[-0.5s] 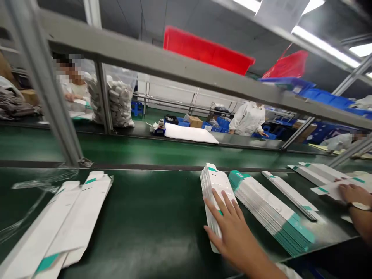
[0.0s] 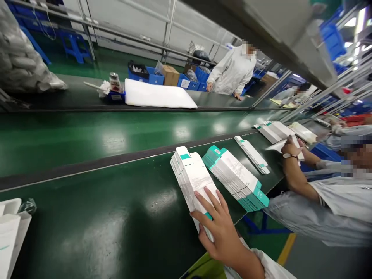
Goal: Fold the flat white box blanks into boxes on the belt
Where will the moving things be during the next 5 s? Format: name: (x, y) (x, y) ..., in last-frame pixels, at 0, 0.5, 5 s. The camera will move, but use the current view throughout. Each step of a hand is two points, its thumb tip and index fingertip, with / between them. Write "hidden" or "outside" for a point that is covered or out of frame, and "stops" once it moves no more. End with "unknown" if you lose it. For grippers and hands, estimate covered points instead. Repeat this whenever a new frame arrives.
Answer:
stack of white box blanks: (195, 188) (205, 206) outside
right hand: (204, 225)/(190, 217) (198, 225)/(206, 188) unknown

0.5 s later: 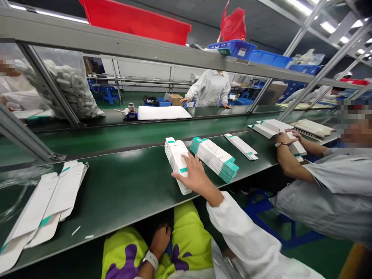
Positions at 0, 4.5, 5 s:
stack of white box blanks: (179, 164) (139, 206) (159, 232)
left hand: (177, 219)/(174, 215) (110, 193)/(110, 176) (131, 206)/(141, 182)

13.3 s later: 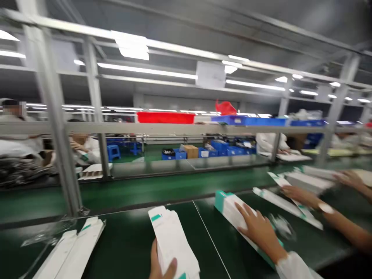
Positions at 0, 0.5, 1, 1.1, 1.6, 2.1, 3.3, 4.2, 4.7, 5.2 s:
stack of white box blanks: hidden hidden (210, 230) (208, 240) (186, 256) (197, 252) (230, 231) (208, 248) (208, 240) (200, 220)

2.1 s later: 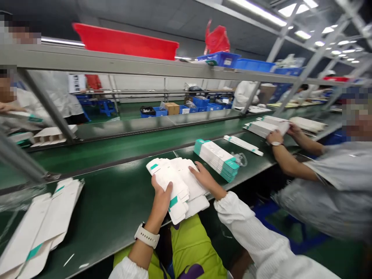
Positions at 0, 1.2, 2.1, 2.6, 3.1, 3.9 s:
stack of white box blanks: (177, 186) (203, 169) (186, 182) (186, 177) (180, 165) (171, 166)
left hand: (169, 180)/(157, 173) (204, 167)/(189, 160) (185, 182)/(180, 169) (181, 187)/(177, 171) (173, 171)/(165, 159) (152, 168)/(150, 163)
right hand: (189, 168)/(191, 163) (227, 160)/(227, 150) (199, 172)/(204, 161) (197, 177)/(200, 163) (190, 161)/(189, 156) (161, 171)/(169, 157)

